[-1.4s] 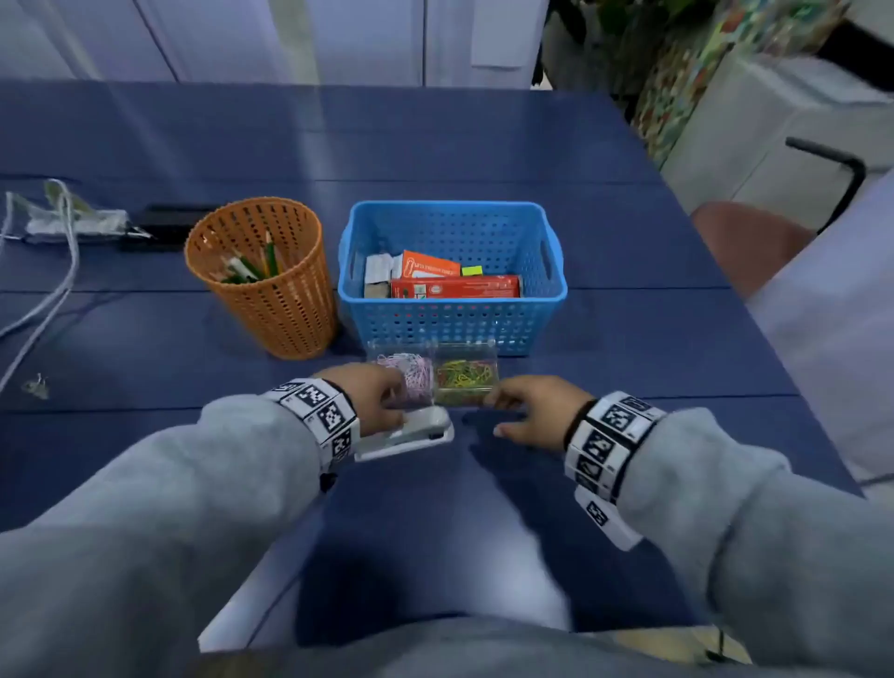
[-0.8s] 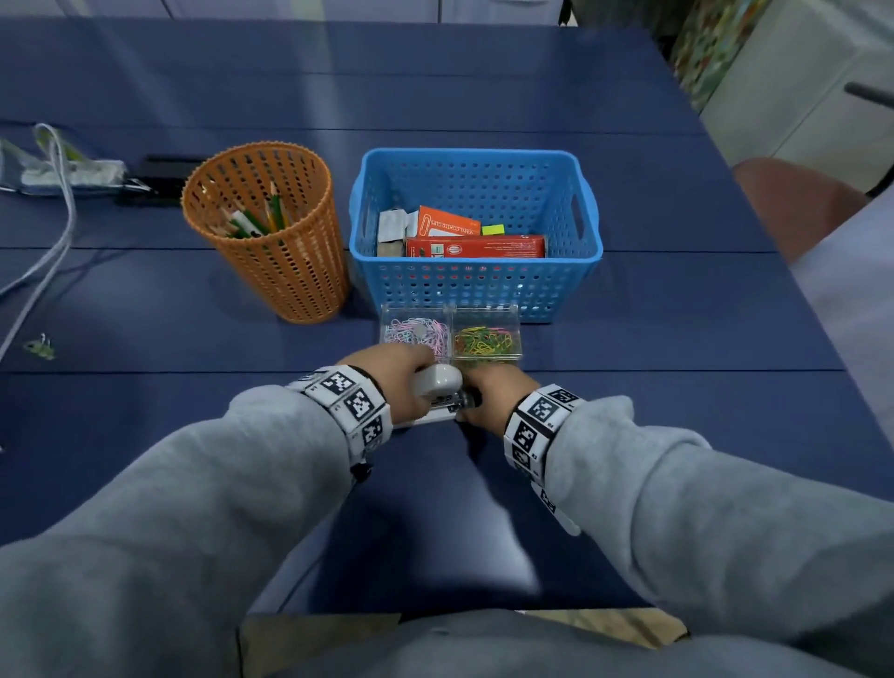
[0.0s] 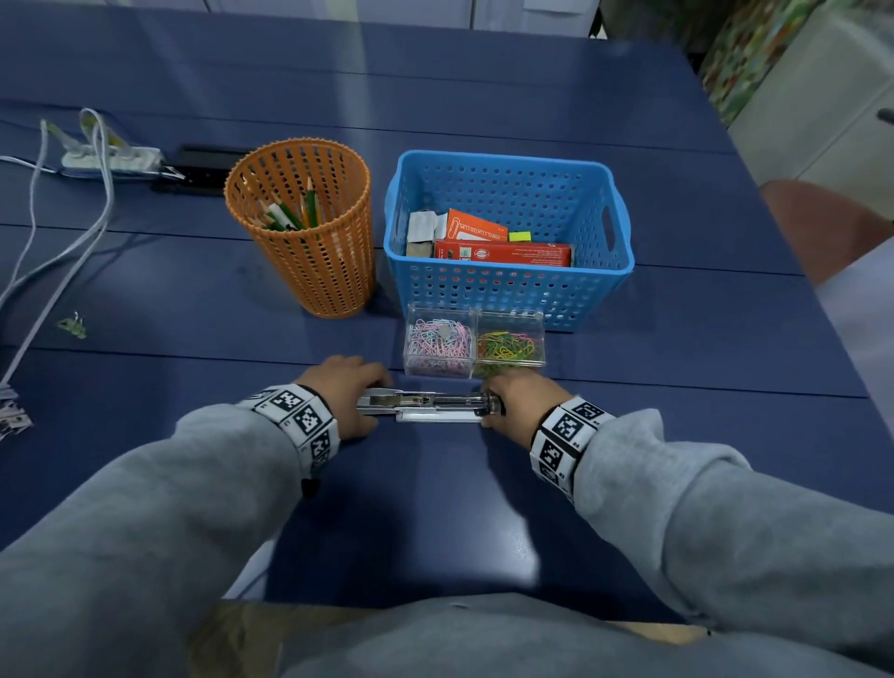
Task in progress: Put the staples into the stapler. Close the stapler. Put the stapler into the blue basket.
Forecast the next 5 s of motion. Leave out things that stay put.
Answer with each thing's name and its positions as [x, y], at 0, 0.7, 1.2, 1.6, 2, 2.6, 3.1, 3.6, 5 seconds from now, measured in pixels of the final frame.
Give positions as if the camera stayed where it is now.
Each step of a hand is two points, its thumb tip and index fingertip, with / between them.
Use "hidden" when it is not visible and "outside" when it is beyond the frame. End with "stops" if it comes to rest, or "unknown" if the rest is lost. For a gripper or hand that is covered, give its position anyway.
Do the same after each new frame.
white stapler: [430, 405] [443, 408] [451, 413] [452, 413] [447, 412] [452, 405] [482, 403] [482, 408] [557, 210]
strip of staples: hidden [560, 404] [475, 403] [472, 405] [476, 409] hidden hidden hidden hidden
left hand: [374, 426]/[387, 390] [408, 416]/[425, 392] [423, 419]/[443, 396] [425, 422]/[445, 399] [393, 431]/[401, 382] [407, 388]/[404, 361] [486, 418]/[484, 391] [460, 431]/[467, 392] [411, 314]/[420, 269]
right hand: [481, 420]/[481, 389] [572, 410]/[570, 402] [492, 406]/[490, 400] [488, 407]/[488, 402] [491, 418]/[493, 401] [493, 418]/[497, 402] [496, 424]/[496, 396] [494, 417]/[508, 406] [580, 198]/[584, 214]

